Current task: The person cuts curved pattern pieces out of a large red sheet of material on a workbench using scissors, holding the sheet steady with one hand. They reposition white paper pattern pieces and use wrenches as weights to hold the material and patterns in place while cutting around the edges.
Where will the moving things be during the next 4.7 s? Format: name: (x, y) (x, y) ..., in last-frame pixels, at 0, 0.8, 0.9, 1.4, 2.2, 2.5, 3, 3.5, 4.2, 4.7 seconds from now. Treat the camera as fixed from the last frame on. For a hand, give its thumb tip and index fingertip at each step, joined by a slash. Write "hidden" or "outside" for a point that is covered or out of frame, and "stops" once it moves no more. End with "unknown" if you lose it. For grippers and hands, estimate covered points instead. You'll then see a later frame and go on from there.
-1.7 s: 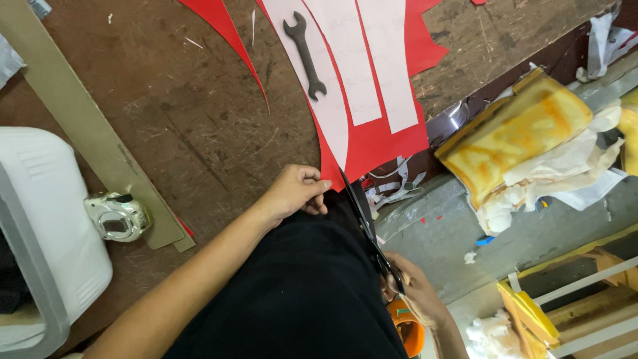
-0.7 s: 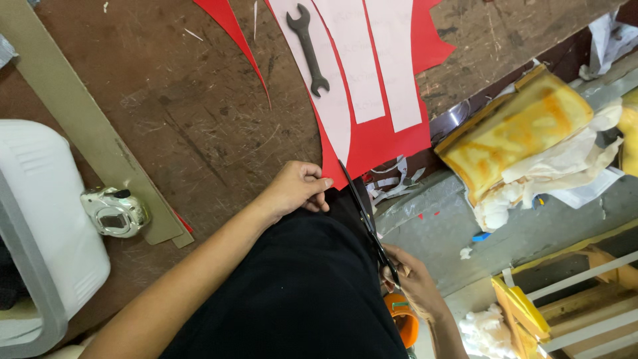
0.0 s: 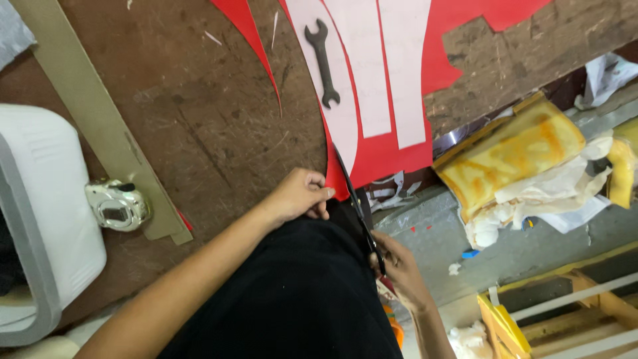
black tailor scissors: (361, 215) (350, 191) (349, 190) (346, 177) (339, 160) (338, 197) (362, 265) (340, 260) (331, 246) (331, 239)
long triangular red scrap: hidden hidden hidden hidden (328, 180) (222, 186) (210, 183) stops
left hand: (333, 190)/(329, 199) (331, 192)/(328, 200) (332, 193)/(328, 201) (332, 194)/(328, 202) (324, 197)/(320, 204) (227, 199)/(225, 201) (336, 156)/(337, 129) (341, 161)/(340, 134) stops
right hand: (372, 255)/(367, 234) (356, 233)/(352, 214) (356, 231)/(353, 213) (355, 217)/(350, 202) (351, 203)/(347, 186) (369, 244)/(358, 224) (364, 315)/(365, 295) (334, 305)/(336, 283) (319, 286)/(323, 264) (317, 279)/(319, 257)

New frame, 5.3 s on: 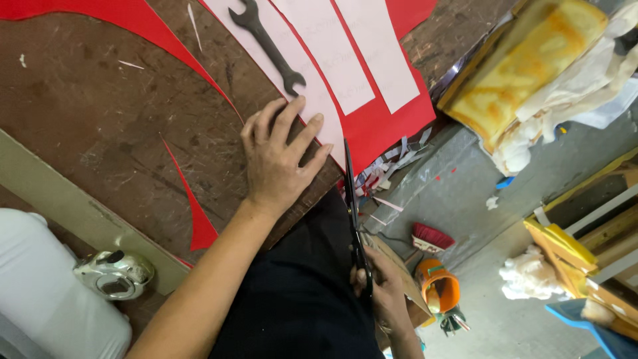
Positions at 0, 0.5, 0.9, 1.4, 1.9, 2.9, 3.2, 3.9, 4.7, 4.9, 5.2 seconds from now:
black tailor scissors: (356, 221) (363, 205) (368, 192) (374, 178) (370, 155) (372, 145) (364, 131) (357, 106) (356, 75) (355, 68) (357, 57)
left hand: (327, 148)/(319, 120) (330, 148)/(317, 119) (332, 147)/(319, 117) (330, 147)/(319, 118) (331, 147)/(318, 118) (309, 113)/(235, 20) (307, 117)/(236, 16) (309, 121)/(240, 24) (309, 117)/(241, 22) stops
right hand: (357, 269)/(354, 246) (367, 254)/(363, 231) (377, 240)/(371, 215) (387, 225)/(380, 203) (390, 205)/(382, 182) (396, 190)/(386, 173) (388, 178)/(378, 163) (383, 149)/(372, 133) (392, 114)/(380, 106) (394, 103)/(380, 92) (406, 85)/(384, 81)

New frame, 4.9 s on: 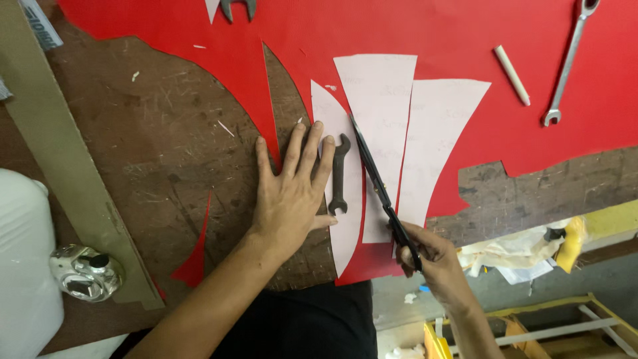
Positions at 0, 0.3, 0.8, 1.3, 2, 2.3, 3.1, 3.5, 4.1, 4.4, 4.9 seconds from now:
black tailor scissors: (384, 199) (390, 194) (400, 179) (400, 153) (382, 122) (380, 118) (374, 303) (348, 328) (330, 261) (327, 232) (333, 217)
left hand: (333, 226)/(328, 139) (334, 225)/(329, 137) (335, 228)/(330, 140) (335, 228)/(333, 139) (334, 228)/(334, 141) (334, 228)/(333, 139) (339, 222)/(334, 127) (336, 218)/(335, 127) (320, 93)/(329, 97) (325, 83)/(335, 85) (319, 106)/(335, 97)
right hand: (400, 249)/(392, 226) (415, 243)/(400, 223) (433, 224)/(421, 202) (442, 199)/(428, 174) (433, 163)/(417, 135) (428, 155)/(414, 132) (383, 350)/(374, 350) outside/(346, 352) (334, 310)/(322, 287) (330, 281)/(322, 260) (336, 270)/(332, 247)

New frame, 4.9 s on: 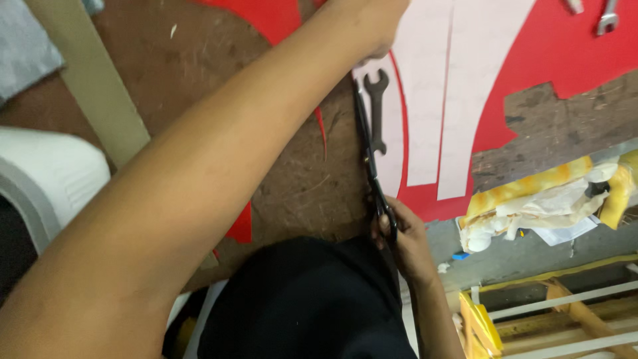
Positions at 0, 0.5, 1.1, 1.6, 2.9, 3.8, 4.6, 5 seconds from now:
black tailor scissors: (371, 168) (372, 162) (369, 145) (366, 134) (385, 174) (483, 234) outside outside
dark double open-end wrench: (376, 112) (376, 112) (376, 112) (376, 112) (376, 112) (376, 112) (368, 98) (347, 107)
leaf-shaped white paper pattern: (389, 122) (389, 122) (389, 122) (389, 122) (389, 122) (389, 122) (375, 125) (357, 127)
small pointed red scrap: (338, 39) (338, 39) (338, 39) (338, 39) (319, 184) hidden (261, 266) (261, 266)
left hand: (350, 50)/(365, 39) (362, 39)/(375, 30) (363, 18)/(381, 11) (330, 24)/(320, 8) (296, 181)/(300, 173) (275, 235)/(281, 222) (365, 119)/(338, 102) (350, 127)/(331, 122)
right hand: (380, 217)/(371, 199) (379, 210)/(371, 193) (377, 200)/(370, 183) (374, 190)/(369, 171) (399, 221)/(390, 204) (473, 256)/(450, 238) (571, 124)/(569, 115) (618, 85)/(609, 79)

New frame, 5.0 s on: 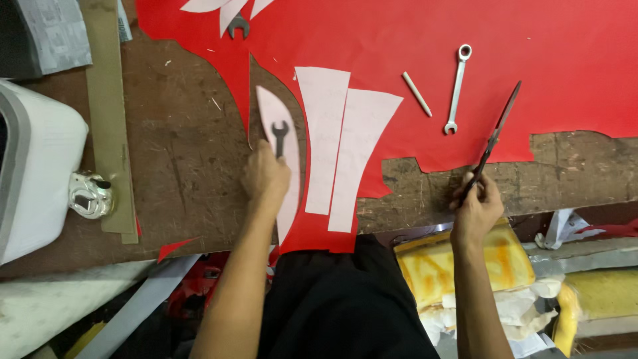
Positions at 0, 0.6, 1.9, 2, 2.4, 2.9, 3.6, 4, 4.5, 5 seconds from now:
black tailor scissors: (490, 148) (495, 129) (491, 142) stops
dark double open-end wrench: (279, 145) hidden (211, 165) stops
leaf-shaped white paper pattern: (285, 162) (213, 160) stops
left hand: (282, 162)/(270, 155) (245, 162)/(232, 139) (316, 190)/(319, 146) (315, 191)/(319, 147) (315, 193)/(318, 146) (315, 196)/(318, 148) (311, 176)/(311, 127) stops
right hand: (471, 174)/(470, 171) (464, 163)/(489, 155) (350, 202)/(358, 178) (351, 203)/(359, 179) (355, 202)/(367, 174) (351, 202)/(361, 174) (325, 200)/(332, 169) (334, 195)/(341, 167) (411, 100)/(422, 100) (456, 93)/(472, 97)

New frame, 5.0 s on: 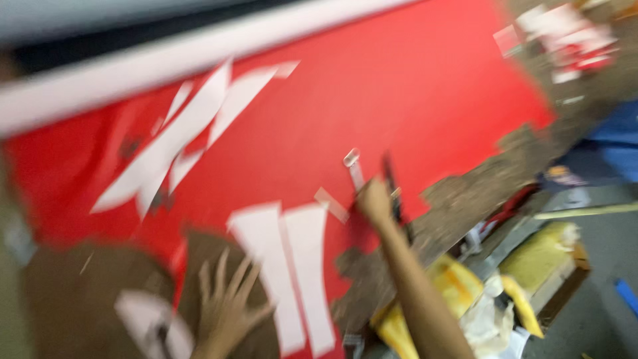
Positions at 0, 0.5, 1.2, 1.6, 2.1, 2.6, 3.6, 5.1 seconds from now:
black tailor scissors: (395, 201) (395, 201) (395, 201) (395, 201) (397, 197) (389, 216) outside outside
silver ratchet wrench: (358, 179) (262, 244) (264, 250) stops
left hand: (277, 305)/(258, 260) (276, 305)/(257, 260) (279, 310)/(262, 266) (281, 343)/(274, 312) (287, 327)/(275, 265) (280, 329)/(273, 270) (281, 311)/(279, 259) (286, 323)/(277, 262)
right hand: (358, 182)/(370, 181) (272, 254)/(272, 246) (348, 272)/(349, 267) (369, 257)/(368, 254) (390, 227)/(406, 215) (404, 233)/(393, 252) outside outside

